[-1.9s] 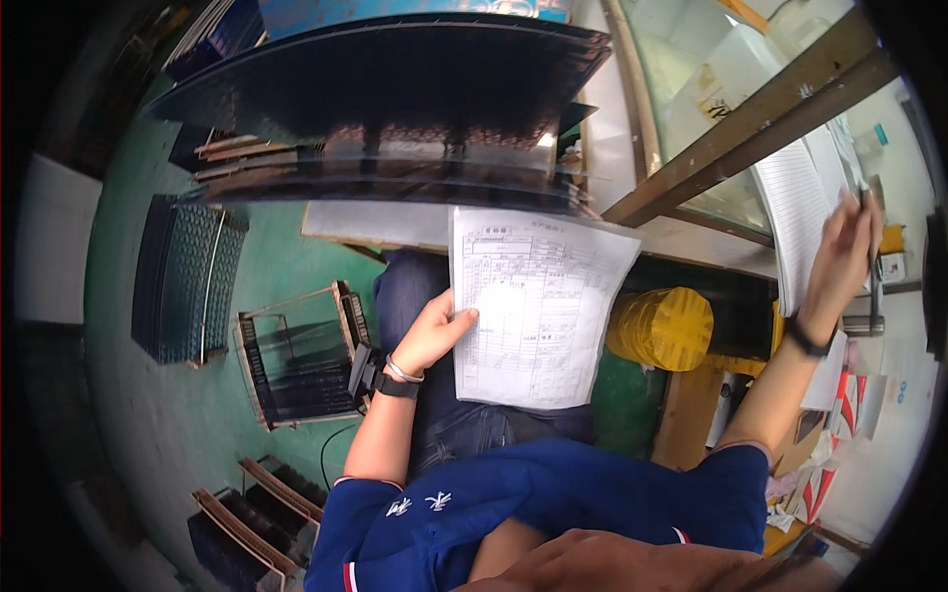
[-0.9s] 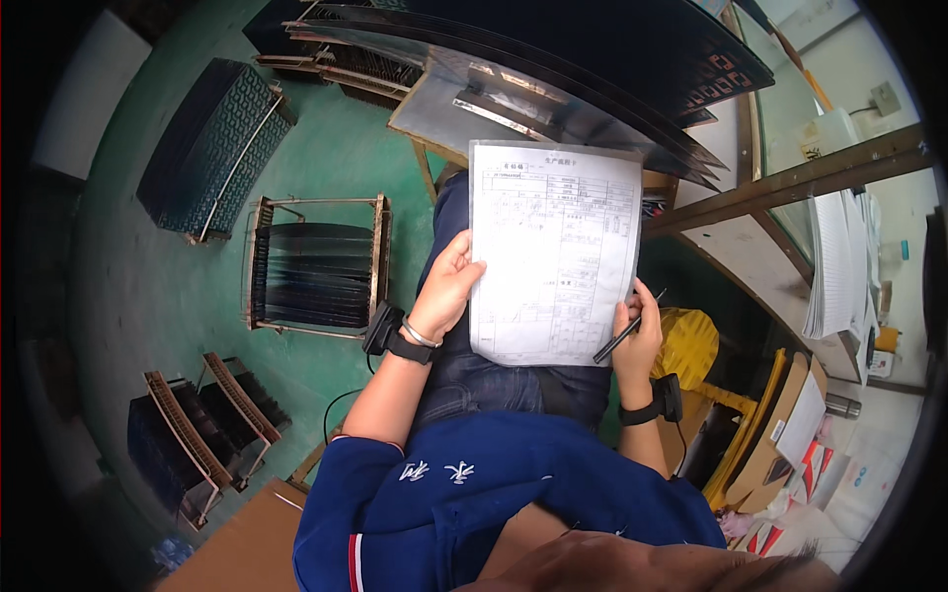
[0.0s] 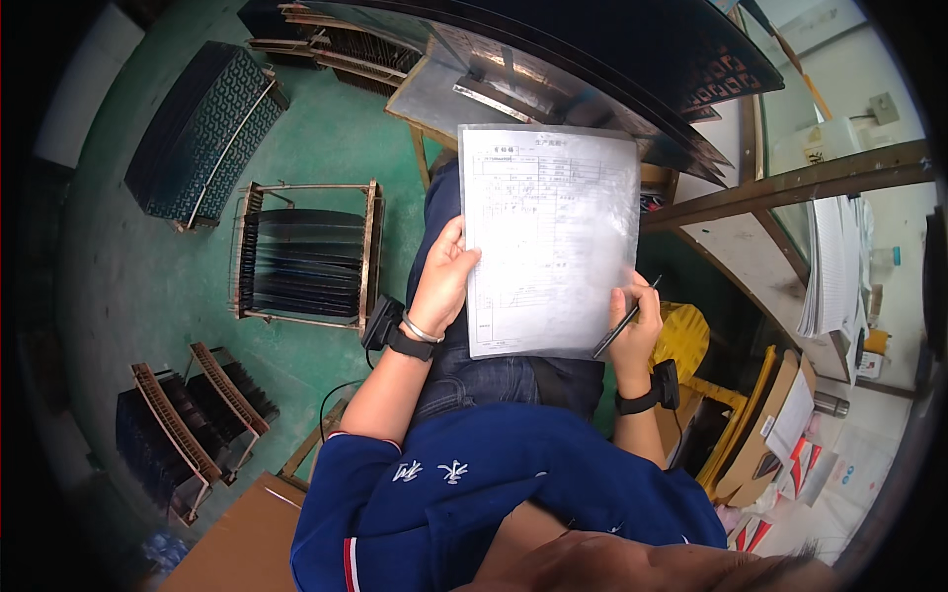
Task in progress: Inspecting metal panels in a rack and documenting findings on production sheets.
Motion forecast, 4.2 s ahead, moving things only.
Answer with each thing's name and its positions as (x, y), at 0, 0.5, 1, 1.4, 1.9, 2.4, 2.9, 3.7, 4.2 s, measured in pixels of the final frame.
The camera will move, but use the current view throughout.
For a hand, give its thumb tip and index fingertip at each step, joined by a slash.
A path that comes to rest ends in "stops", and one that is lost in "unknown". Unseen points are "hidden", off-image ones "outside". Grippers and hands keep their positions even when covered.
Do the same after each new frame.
production sheet in clear plastic sleeve: (550, 243) (564, 260) (583, 250) (601, 257) (606, 248) stops
black pen: (627, 318) (664, 325) (656, 335) (609, 319) (590, 303) (589, 300) (592, 300) (600, 296) (604, 296)
right hand: (616, 290)/(625, 294) (649, 285)/(640, 287) (649, 290)/(633, 287) (602, 281)/(597, 261) (566, 273)/(579, 274) (567, 271)/(579, 271) (568, 271)/(580, 274) (575, 267)/(586, 273) (577, 268)/(587, 273)

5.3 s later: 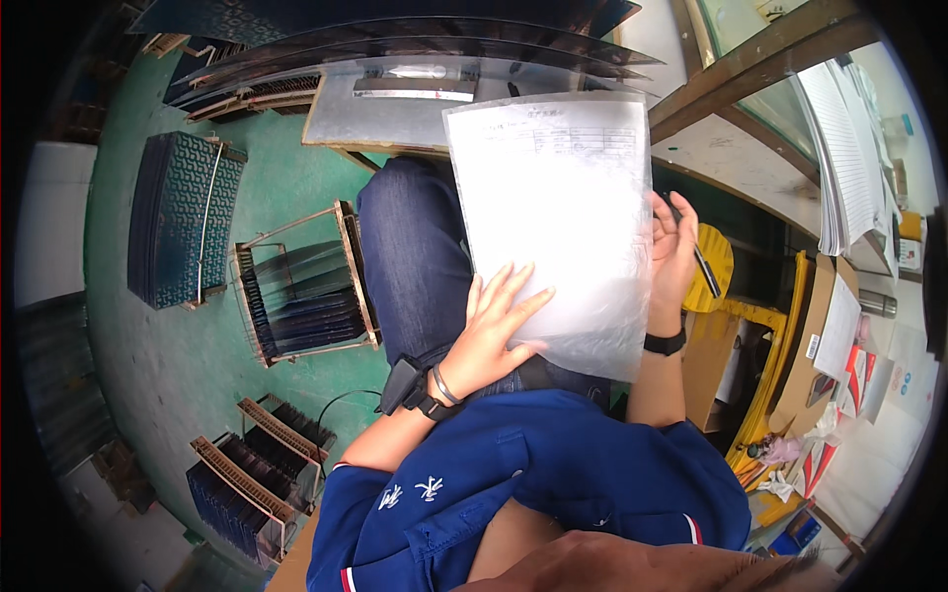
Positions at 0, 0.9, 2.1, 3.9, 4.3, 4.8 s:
production sheet in clear plastic sleeve: (560, 229) (547, 220) (535, 217) (363, 411) (338, 413) (325, 406)
black pen: (701, 262) (665, 263) hidden hidden hidden hidden
left hand: (539, 345)/(551, 295) (487, 222)/(451, 184) (501, 248)/(499, 231) (378, 434)/(371, 432) (351, 446)/(352, 444) (334, 439)/(336, 441)
right hand: (687, 217)/(670, 197) (654, 224)/(668, 198) (870, 162)/(875, 148) (337, 282)/(317, 283) (322, 265)/(313, 267) (334, 250)/(319, 252)

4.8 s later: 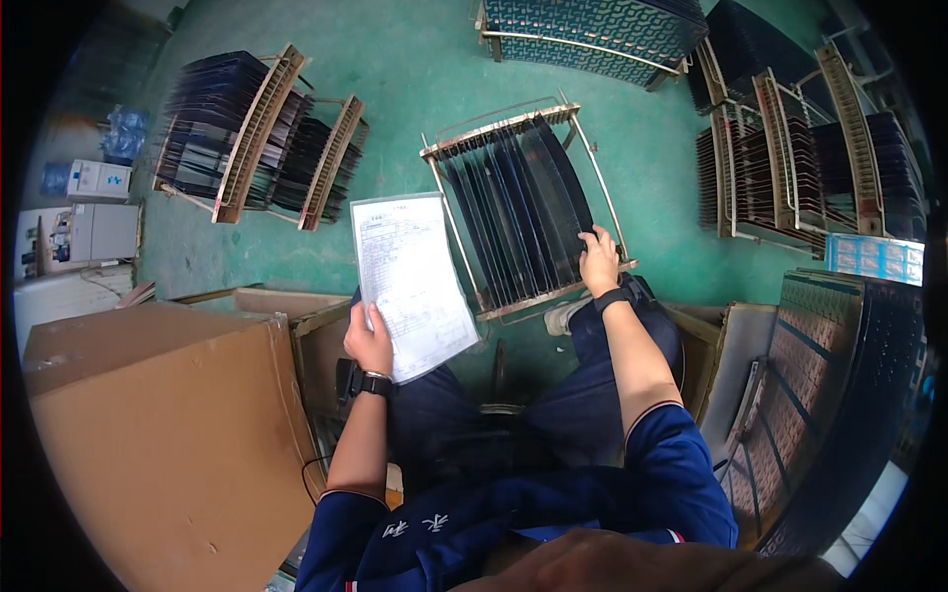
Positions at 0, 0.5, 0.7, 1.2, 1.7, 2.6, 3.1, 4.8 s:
production sheet in clear plastic sleeve: (410, 284) (410, 286) (410, 287) (408, 289) (410, 290) (417, 285) (417, 278) (516, 219)
right hand: (585, 257)/(582, 238) (561, 267)/(562, 237) (556, 267)/(550, 244) (534, 270)/(532, 239) (525, 275)/(526, 244) (518, 285)/(507, 258) (506, 297)/(491, 277) (526, 328)/(523, 321)

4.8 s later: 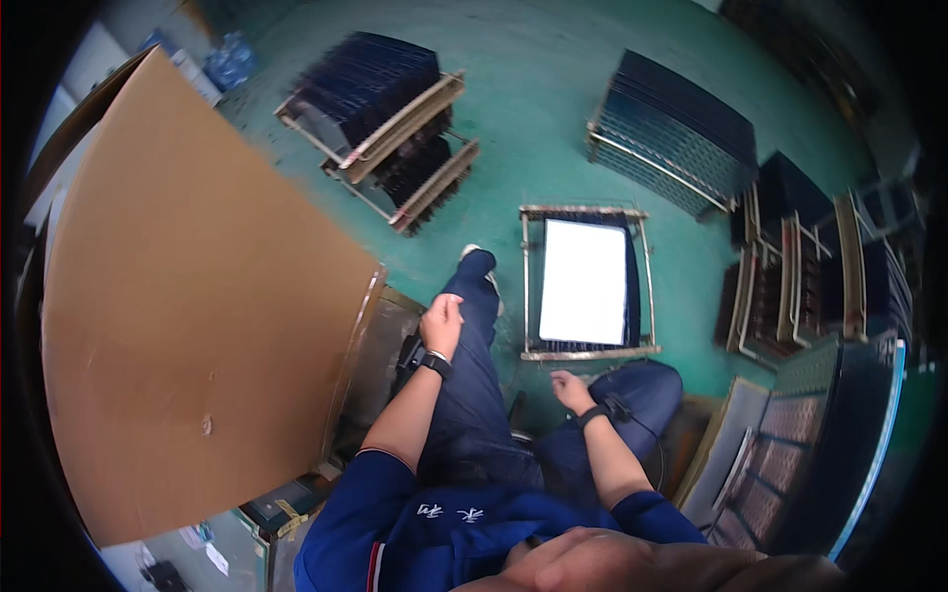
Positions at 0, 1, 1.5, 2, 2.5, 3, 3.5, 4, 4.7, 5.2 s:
production sheet in clear plastic sleeve: (584, 283) (584, 283) (584, 283) (572, 328) (627, 208) (592, 45) (534, 10) (484, 32) (492, 46) (476, 24)
metal rack of dark panels: (588, 284) (588, 284) (588, 284) (573, 306) (620, 187) (586, 36) (531, 4) (476, 28) (482, 45) (472, 23)
left hand: (454, 297)/(459, 301) (448, 298)/(455, 300) (513, 274)/(511, 270) (508, 301)/(507, 312) (541, 197)/(537, 209) (518, 64)/(509, 76) (475, 29)/(471, 42) (439, 56)/(436, 68) (458, 75)/(457, 87) (497, 55)/(497, 63)
right hand: (558, 379)/(556, 374) (555, 363)/(551, 356) (673, 292)/(675, 287) (651, 293)/(640, 302) (715, 193)/(704, 205) (681, 50)/(672, 55) (594, 6)/(589, 12) (521, 20)/(519, 26) (512, 32)/(512, 38) (516, 10)/(512, 15)

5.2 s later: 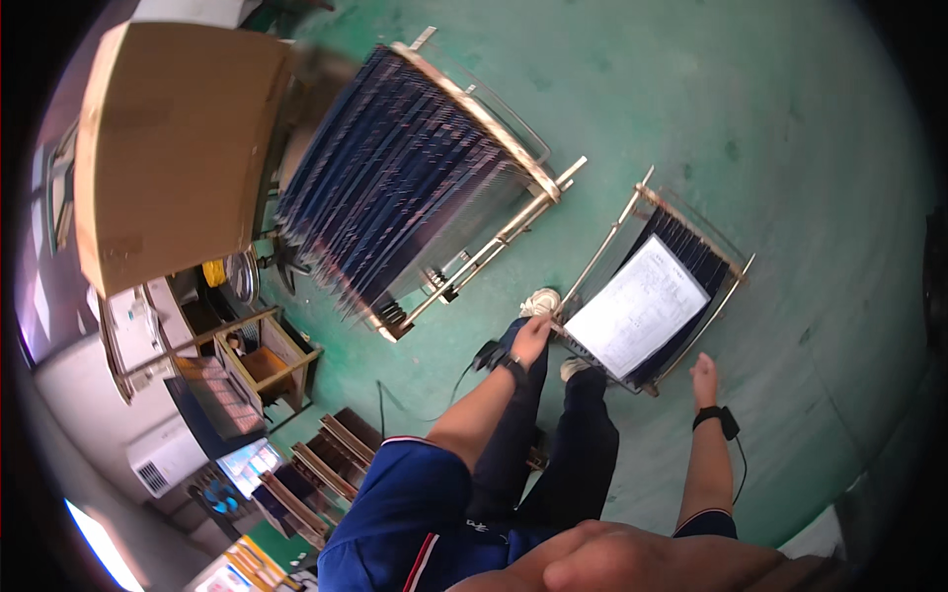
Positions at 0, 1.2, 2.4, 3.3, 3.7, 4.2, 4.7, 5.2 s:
metal rack of dark panels: (415, 185) (415, 205) (403, 195) (416, 203) (419, 205) (422, 207) stops
left hand: (550, 324)/(552, 316) (361, 294)/(367, 287) (376, 330)/(380, 319) (380, 327)/(385, 318) stops
right hand: (700, 364)/(701, 353) (548, 112)/(554, 107) (532, 162)/(533, 155) (526, 140)/(535, 137) (520, 127)/(534, 136) (503, 108)/(511, 109) (493, 103)/(503, 106) (470, 83)/(480, 85)

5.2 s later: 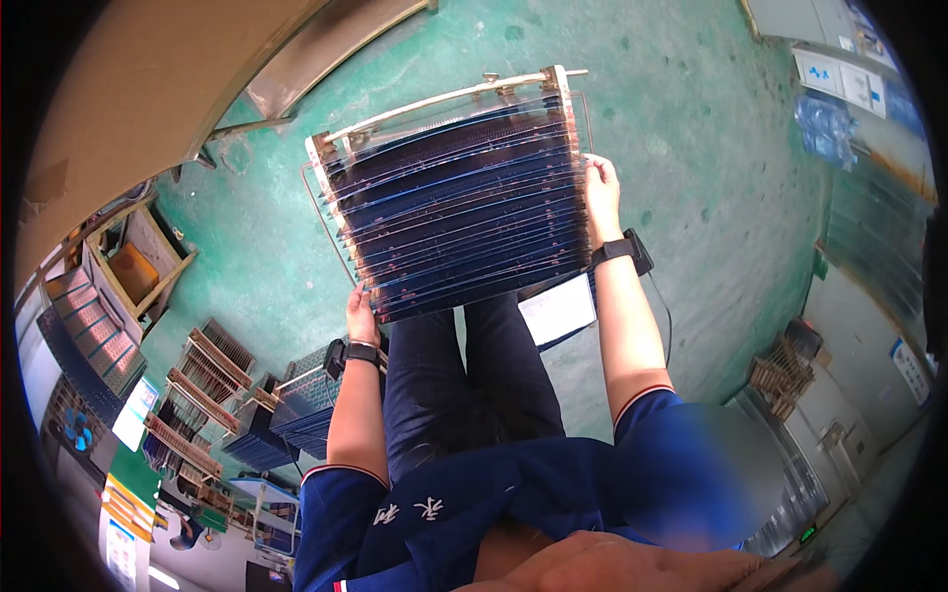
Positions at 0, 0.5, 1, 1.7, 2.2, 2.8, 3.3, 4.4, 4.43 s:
metal rack of dark panels: (456, 200) (456, 200) (460, 199) (457, 202) (470, 201) (457, 199) (604, 175) (596, 159) (596, 159)
left hand: (367, 293)/(368, 279) (365, 293)/(363, 279) (370, 291)/(371, 280) (368, 292)/(370, 281) (352, 269)/(351, 261) (332, 259)/(336, 256) (524, 130)/(522, 123) (490, 112)/(486, 97) (474, 117)/(471, 103)
right hand: (590, 159)/(587, 156) (587, 144)/(582, 140) (587, 130)/(583, 124) (574, 120)/(585, 97) (633, 172)/(636, 161) (605, 183)/(591, 192) (685, 227)/(679, 223) (630, 249)/(627, 247) (625, 248)/(623, 246)

